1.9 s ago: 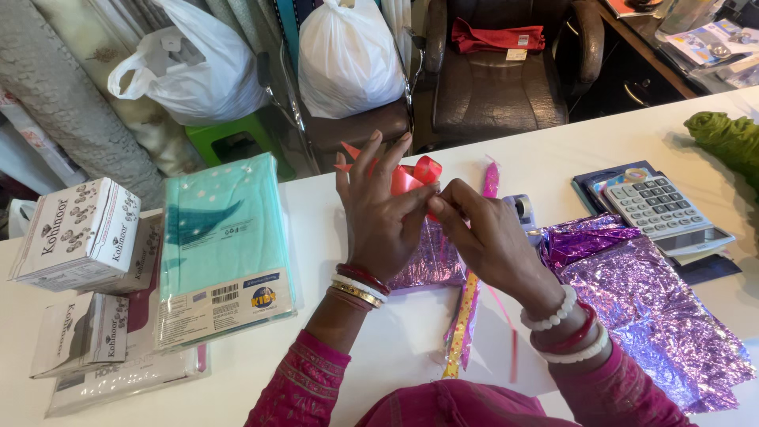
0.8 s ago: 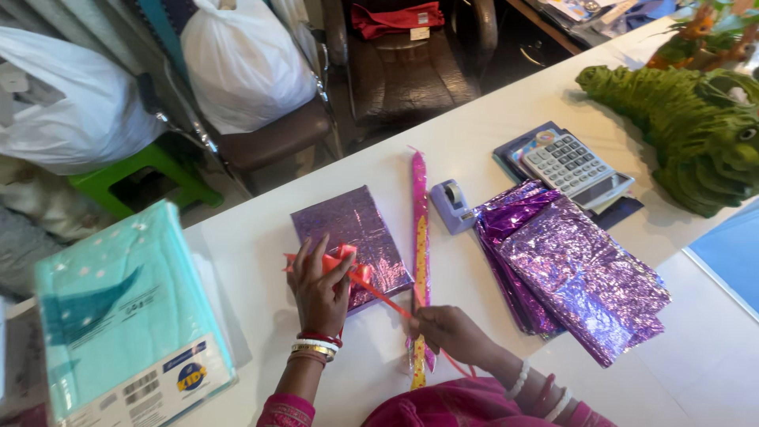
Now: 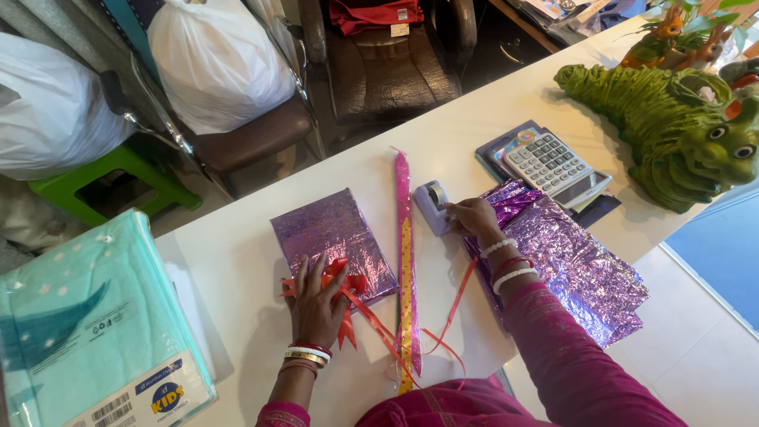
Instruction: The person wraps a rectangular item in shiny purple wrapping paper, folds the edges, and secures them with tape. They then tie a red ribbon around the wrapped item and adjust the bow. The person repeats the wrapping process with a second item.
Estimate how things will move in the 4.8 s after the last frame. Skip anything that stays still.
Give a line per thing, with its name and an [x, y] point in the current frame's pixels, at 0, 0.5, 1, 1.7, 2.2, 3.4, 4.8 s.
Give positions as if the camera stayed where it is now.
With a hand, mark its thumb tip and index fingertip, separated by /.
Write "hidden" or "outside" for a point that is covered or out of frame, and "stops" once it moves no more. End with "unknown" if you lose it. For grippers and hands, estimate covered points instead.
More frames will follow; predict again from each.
left hand: [343, 299]/[348, 265] [363, 289]/[349, 253] [363, 289]/[348, 253] [355, 295]/[335, 245] [339, 291]/[351, 284] [352, 306]/[360, 313] [342, 280]/[340, 278]
right hand: [447, 205]/[449, 213] [458, 205]/[453, 211] [454, 224]/[451, 233] [396, 263]/[389, 258] [375, 280]/[340, 276] [365, 294]/[361, 297] [352, 274]/[354, 273]

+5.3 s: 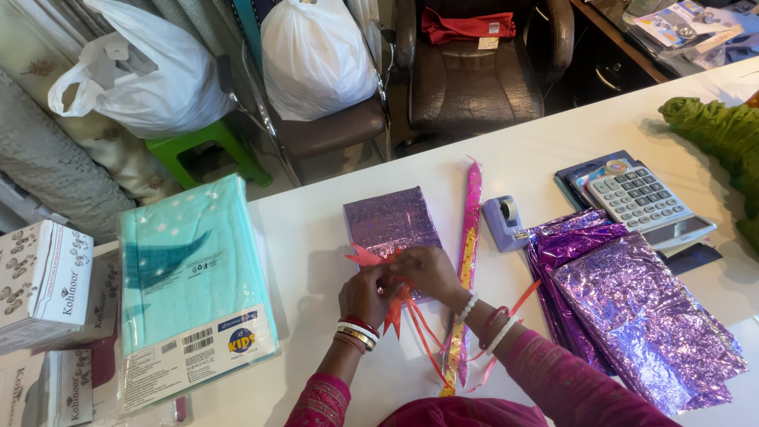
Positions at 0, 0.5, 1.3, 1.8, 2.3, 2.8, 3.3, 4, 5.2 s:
red ribbon bow: [385, 263] [385, 265] [395, 272] [395, 274] [394, 263] [396, 237] [386, 230] [364, 220] [362, 220]
purple wrapped gift: [394, 230] [394, 230] [394, 230] [394, 230] [394, 230] [394, 230] [401, 248] [402, 254] [402, 254]
left hand: [402, 282]/[397, 270] [406, 281]/[393, 272] [401, 293]/[389, 284] [406, 304]/[393, 279] [385, 290]/[393, 272] [384, 264]/[392, 251] [374, 253]/[378, 257] [372, 221]/[333, 218] [374, 226]/[351, 221]
right hand: [397, 266]/[398, 264] [399, 267]/[397, 264] [396, 274]/[417, 261] [400, 263]/[414, 265] [418, 251]/[417, 255] [405, 254]/[400, 224] [395, 234]/[398, 219] [377, 228]/[388, 219] [376, 224]/[388, 219]

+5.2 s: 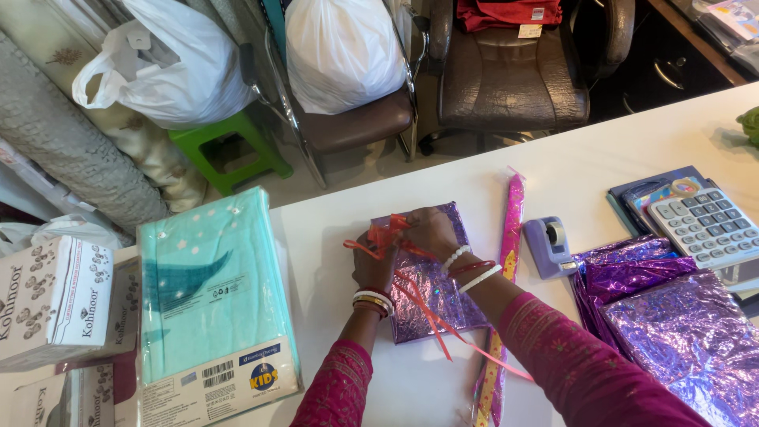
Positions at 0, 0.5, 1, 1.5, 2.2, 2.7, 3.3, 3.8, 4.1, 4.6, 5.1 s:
left hand: [398, 240]/[373, 233] [401, 240]/[386, 251] [399, 237]/[375, 239] [399, 237]/[374, 238] [396, 236]/[371, 230] [397, 233]/[386, 236] [391, 238]/[373, 239] [393, 233]/[380, 240] [390, 237]/[366, 242] [393, 312]/[350, 291] [387, 356]/[368, 327]
right hand: [400, 237]/[413, 232] [401, 235]/[414, 230] [401, 234]/[408, 228] [400, 235]/[409, 226] [399, 235]/[406, 226] [395, 229]/[407, 224] [397, 241]/[403, 232] [398, 236]/[400, 234] [394, 232]/[416, 209] [405, 231]/[429, 199] [444, 284]/[468, 265]

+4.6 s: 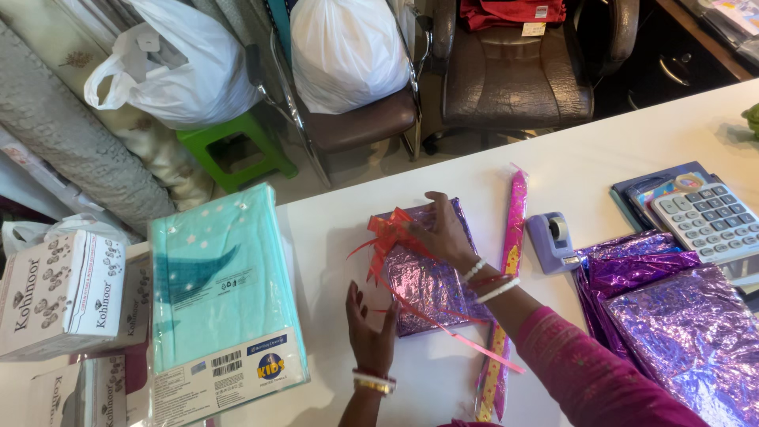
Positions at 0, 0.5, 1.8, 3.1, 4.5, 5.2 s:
red ribbon bow: [390, 230] [394, 224] [359, 346] outside outside hidden
purple wrapped gift: [429, 268] [426, 261] [416, 389] outside [43, 363] [43, 363]
left hand: [395, 305]/[353, 284] [390, 348]/[371, 320] outside outside outside [291, 388]/[295, 376]
right hand: [408, 225]/[431, 195] [446, 278]/[469, 259] outside/[470, 384] outside outside [500, 283]/[514, 278]

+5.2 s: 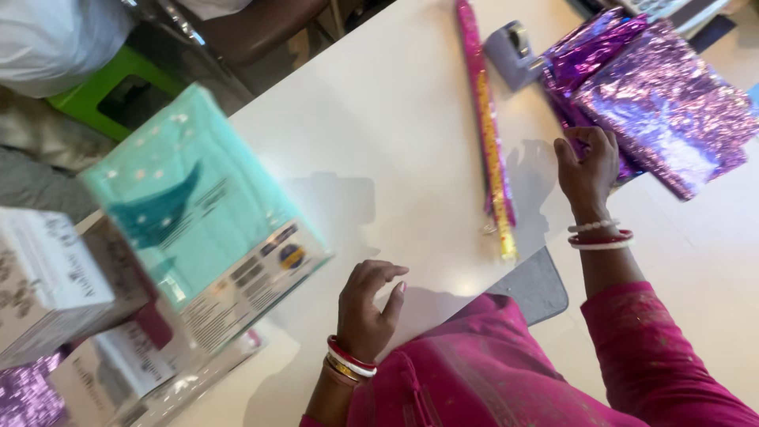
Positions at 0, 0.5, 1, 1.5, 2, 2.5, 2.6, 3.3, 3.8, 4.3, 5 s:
lilac foil sheet with silver back: [670, 104] [575, 123] [437, 173] [459, 152] [446, 147] [441, 155] [441, 156] [475, 166] [468, 165] [464, 179] [464, 173]
pink and yellow ribbon bundle: [487, 130] [487, 130] [487, 130] [487, 130] [487, 130] [654, 79] [649, 81] [587, 64] [569, 52] [572, 51] [602, 49]
lavender tape dispenser: [514, 56] [514, 56] [514, 56] [514, 56] [514, 56] [514, 56] [514, 56] [653, 40] [618, 43] [611, 47] [636, 41]
stack of magenta foil sheets: [587, 65] [587, 65] [587, 65] [587, 65] [587, 65] [587, 65] [587, 65] outside [742, 89] [720, 105] [744, 89]
grey calculator: [682, 9] [682, 9] [682, 9] [682, 9] [682, 9] [682, 9] [682, 9] [682, 9] [682, 9] [704, 50] [737, 4]
left hand: [400, 284]/[402, 272] [458, 228]/[455, 201] [378, 194]/[394, 184] [380, 196]/[397, 176] [377, 211]/[373, 206] [368, 228]/[349, 215] [369, 232]/[352, 211] [406, 192]/[344, 189] [451, 218]/[393, 169] [427, 224]/[394, 169] [473, 210]/[424, 172]
right hand: [560, 145]/[574, 137] [531, 140]/[530, 154] [445, 238]/[422, 209] [414, 230]/[414, 182] [510, 164]/[513, 165] [546, 192]/[544, 162] [561, 187]/[558, 154] [537, 132]/[529, 107] [543, 121]/[533, 95] [562, 115]/[551, 92] [611, 97]/[594, 79]

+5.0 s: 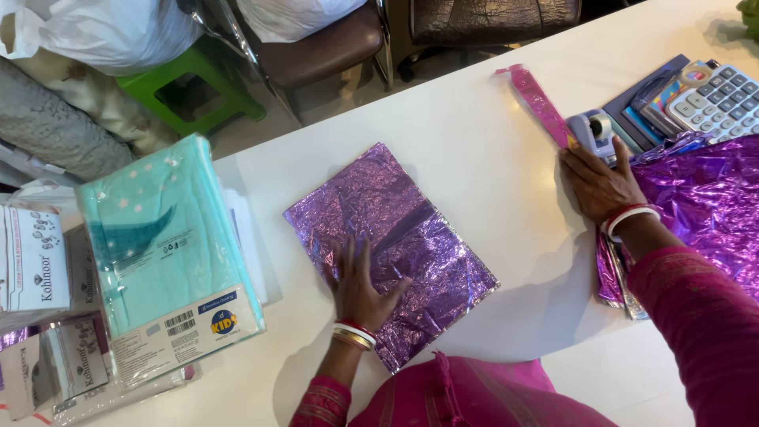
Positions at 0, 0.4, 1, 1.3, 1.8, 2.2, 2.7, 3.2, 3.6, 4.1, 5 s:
lilac foil sheet with silver back: [389, 251] [389, 240] [404, 227] [405, 222] [451, 205] [426, 189] [432, 194] [414, 223] [408, 245] [404, 259] [404, 259]
pink and yellow ribbon bundle: [562, 136] [569, 240] stops
stack of magenta foil sheets: [700, 208] [699, 241] stops
packaged turquoise cloth: [170, 255] [170, 255] [170, 255] [170, 255] [170, 255] [170, 255] [170, 255] [170, 255] [170, 255] [167, 264] [344, 286]
left hand: [410, 284]/[365, 237] [434, 295]/[429, 265] [330, 269]/[333, 251] [305, 275]/[320, 260] [297, 299]/[312, 284] [291, 268]/[310, 256] [291, 290]/[302, 279] [376, 385]/[383, 391] [347, 426]/[344, 407] [169, 362]/[184, 347] [263, 352]/[249, 318]
right hand: [576, 184]/[561, 162] [462, 246]/[465, 234] [482, 240]/[486, 241] [527, 210]/[533, 196] unknown

